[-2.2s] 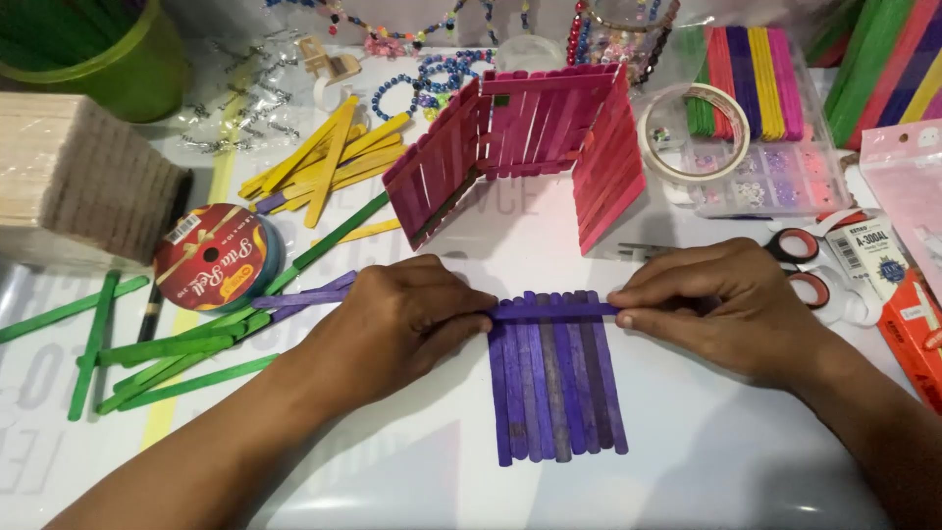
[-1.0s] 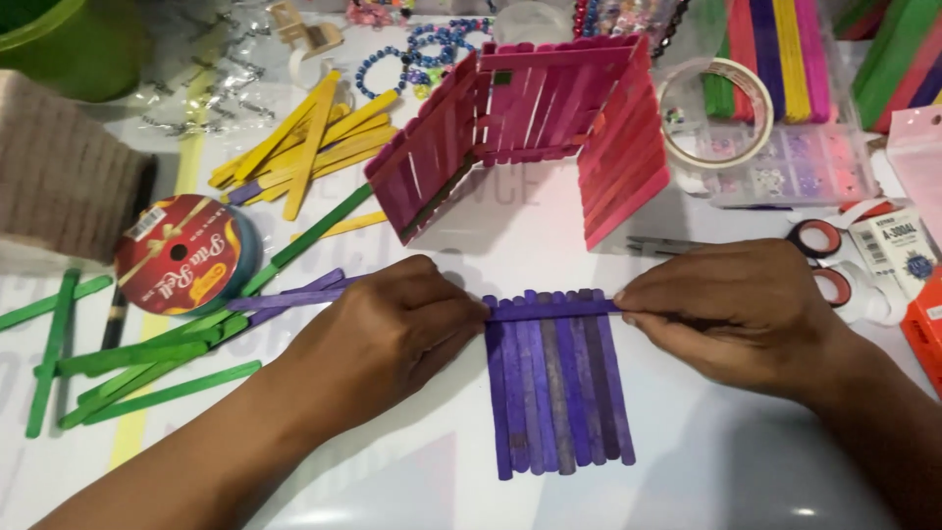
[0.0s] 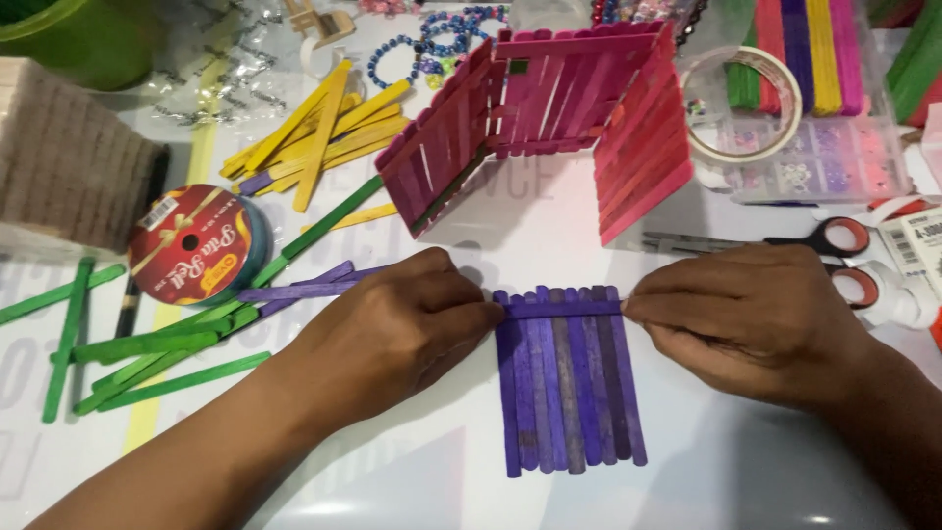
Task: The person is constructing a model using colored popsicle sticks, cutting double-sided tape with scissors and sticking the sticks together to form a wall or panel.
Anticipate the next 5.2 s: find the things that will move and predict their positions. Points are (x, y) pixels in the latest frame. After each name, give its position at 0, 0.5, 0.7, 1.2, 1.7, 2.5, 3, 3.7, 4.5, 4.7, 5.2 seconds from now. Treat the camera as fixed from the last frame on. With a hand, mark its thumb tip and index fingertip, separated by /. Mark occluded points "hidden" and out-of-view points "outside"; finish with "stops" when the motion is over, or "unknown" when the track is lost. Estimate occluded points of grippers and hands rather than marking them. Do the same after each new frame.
purple popsicle stick crosspiece: (562, 309) (560, 310) (562, 311) (563, 310) (572, 316) (601, 305) (654, 328) (652, 322) (760, 321) (795, 275) (752, 355)
black and red scissors: (758, 247) (758, 247) (758, 247) (758, 247) (758, 247) (758, 247) (756, 245) (879, 183) (865, 217) (840, 229) outside
left hand: (497, 327)/(499, 313) (498, 327)/(487, 322) (498, 325)/(475, 330) (497, 322)/(481, 321) (517, 336)/(506, 309) (632, 316)/(647, 324) (635, 337)/(634, 352) (629, 331)/(626, 341) (737, 335)/(744, 330) (781, 281)/(766, 293) (822, 371)/(812, 364)
right hand: (637, 317)/(635, 316) (635, 307)/(633, 318) (636, 308)/(635, 316) (633, 308)/(633, 313) (649, 305)/(669, 317) (804, 255)/(826, 182) (877, 265)/(827, 222) outside (884, 319)/outside (859, 326)/outside (920, 257)/outside

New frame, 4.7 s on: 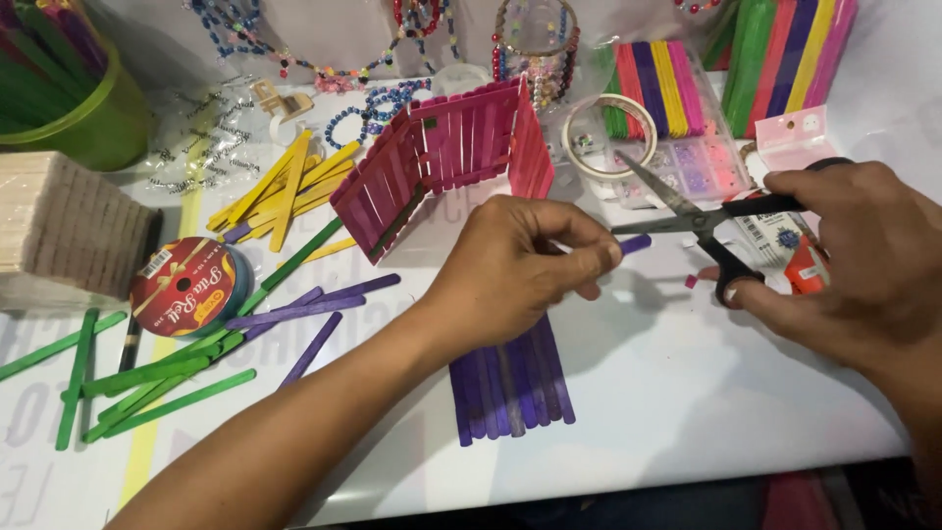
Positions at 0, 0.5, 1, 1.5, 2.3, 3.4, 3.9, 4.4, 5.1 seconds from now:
purple popsicle stick crosspiece: (629, 246) (612, 307) (693, 314) (617, 326) (550, 289) (576, 267) (611, 273) (618, 282) (620, 286)
black and red scissors: (698, 219) (795, 156) (860, 186) (774, 190) (667, 93) (718, 297) (630, 333) (631, 339) (633, 346)
left hand: (619, 251)/(615, 262) (651, 308)/(653, 308) (681, 317)/(675, 321) (664, 345)/(663, 343) (585, 290)/(583, 294) (568, 271)/(567, 288) (605, 273)/(601, 297) (611, 285)/(603, 309) (614, 289)/(604, 312)
right hand: (728, 293)/(772, 182) (749, 233)/(870, 233) (718, 268)/(768, 201) (687, 264)/(711, 219) (646, 157)/(672, 121) (750, 302)/(697, 302) (597, 441)/(615, 362) (592, 447)/(614, 363) (594, 442)/(634, 406)

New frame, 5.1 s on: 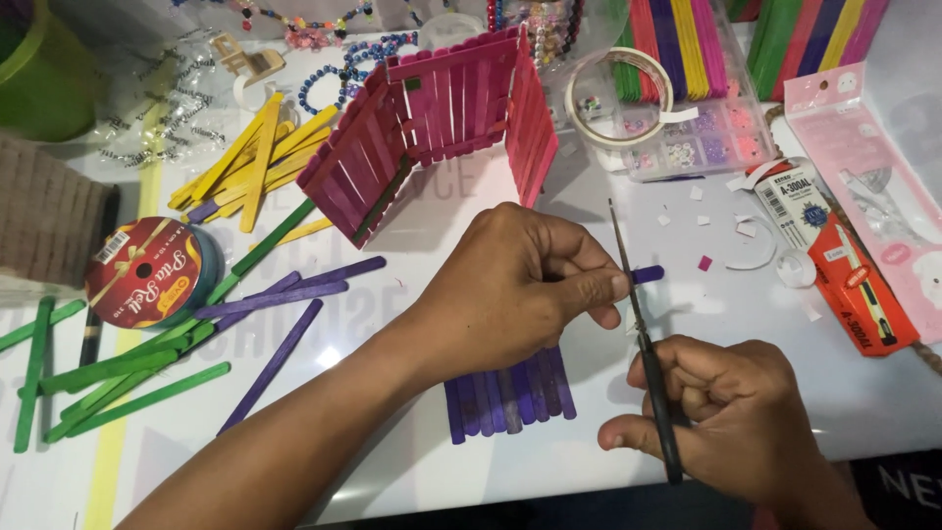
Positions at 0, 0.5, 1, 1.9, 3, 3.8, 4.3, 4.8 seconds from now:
purple popsicle stick crosspiece: (636, 277) (594, 228) (588, 265) (481, 289) (487, 285) (482, 281) (483, 283) (548, 235)
black and red scissors: (643, 336) (750, 269) (640, 167) (548, 201) (541, 245) (539, 239) (537, 244) hidden
left hand: (628, 281)/(616, 306) (590, 242)/(610, 224) (593, 274)/(573, 238) (418, 290)/(418, 312) (418, 297)/(418, 306) (409, 301)/(417, 310) (417, 308)/(421, 316) (454, 291)/(458, 299)
right hand: (599, 438)/(643, 400) (742, 392)/(661, 302) (591, 265)/(594, 197) (530, 280)/(530, 239) (546, 278)/(544, 235) (544, 268)/(544, 229) (540, 272)/(542, 230) unknown

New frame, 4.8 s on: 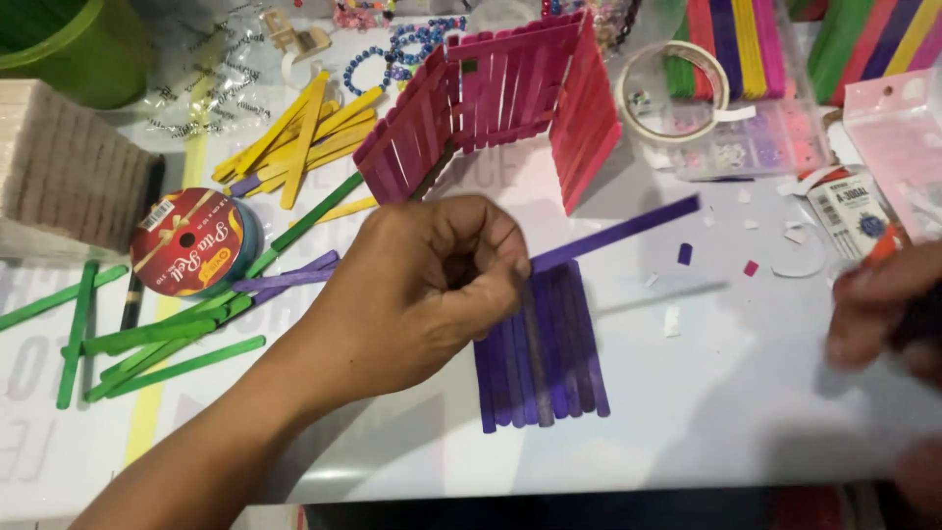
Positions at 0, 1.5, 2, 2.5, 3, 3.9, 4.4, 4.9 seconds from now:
purple popsicle stick crosspiece: (612, 236) (827, 264) (777, 251) (668, 238) (597, 229) (633, 251) (543, 245) (529, 270)
black and red scissors: hidden (715, 337) (692, 336) (743, 321) (757, 234) (713, 247) (683, 239) (683, 239)
left hand: (508, 286)/(513, 295) (718, 268)/(708, 294) (677, 266)/(673, 283) (638, 249)/(646, 251) (549, 234)/(566, 244) (637, 247)/(627, 244) (535, 270)/(515, 271) (478, 371)/(422, 308)

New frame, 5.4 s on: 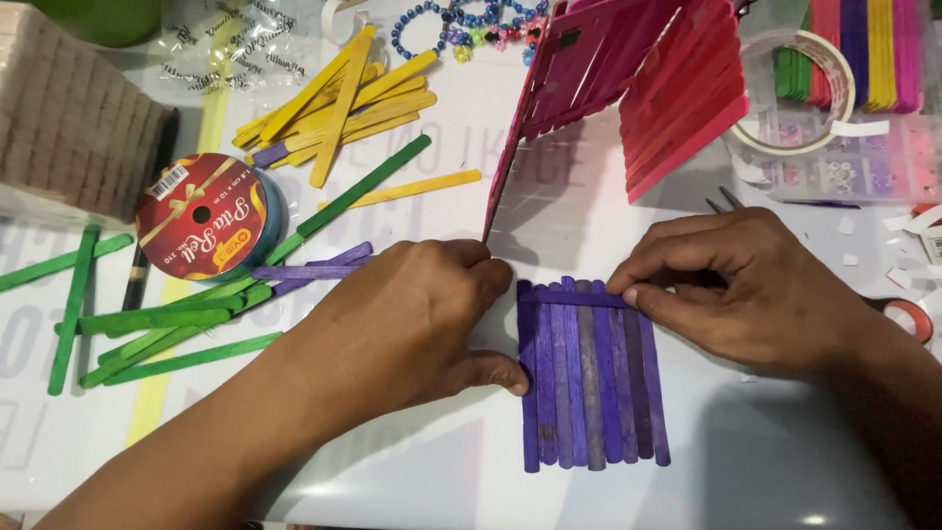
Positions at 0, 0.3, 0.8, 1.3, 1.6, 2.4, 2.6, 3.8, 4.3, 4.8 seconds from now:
purple popsicle stick crosspiece: (574, 297) (575, 298) (579, 301) (580, 301) (578, 302) (591, 302) (593, 303) (588, 301) (587, 301) (580, 301)
left hand: (530, 394)/(472, 317) (524, 393)/(486, 314) (527, 390)/(534, 308) (530, 385)/(525, 321) (526, 381)/(520, 325) (523, 386)/(531, 317) (523, 386)/(526, 319) (525, 390)/(521, 324) (526, 388)/(518, 326) (528, 381)/(525, 322)
right hand: (624, 300)/(607, 298) (625, 301)/(608, 297) (626, 301)/(607, 297) (623, 300)/(607, 295) (618, 303)/(633, 293) (654, 316)/(653, 297) (651, 324)/(650, 301) (639, 312)/(625, 280) (634, 325)/(623, 279) (622, 308)/(618, 295)

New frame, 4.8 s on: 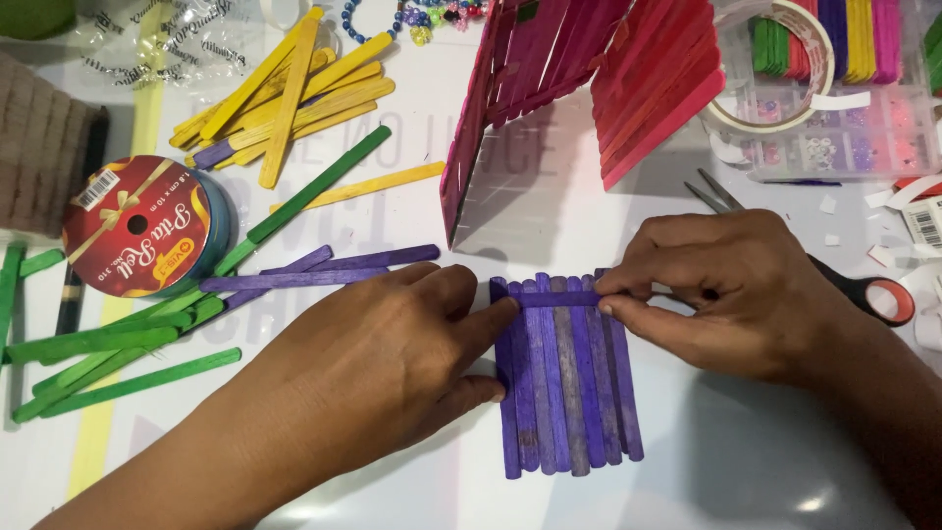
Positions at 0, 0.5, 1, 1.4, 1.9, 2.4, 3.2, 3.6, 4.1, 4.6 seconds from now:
roll of white double-sided tape: (767, 66) (767, 66) (767, 66) (767, 66) (767, 66) (767, 66) (767, 66) (761, 63) (837, 81) (659, 391)
left hand: (504, 387)/(498, 325) (506, 381)/(477, 365) (505, 381)/(480, 364) (513, 373)/(469, 366) (508, 382)/(478, 363) (509, 380)/(479, 357) (498, 342)/(424, 356) (521, 335)/(439, 361) (568, 376)/(514, 364) (595, 443)/(637, 388)
right hand: (600, 305)/(595, 292) (602, 301)/(598, 292) (608, 297)/(601, 287) (621, 281)/(619, 280) (623, 282)/(619, 277) (636, 271)/(628, 267) (749, 174)/(756, 164) (839, 115)/(801, 66) (879, 152)/(867, 115) (724, 443)/(692, 421)

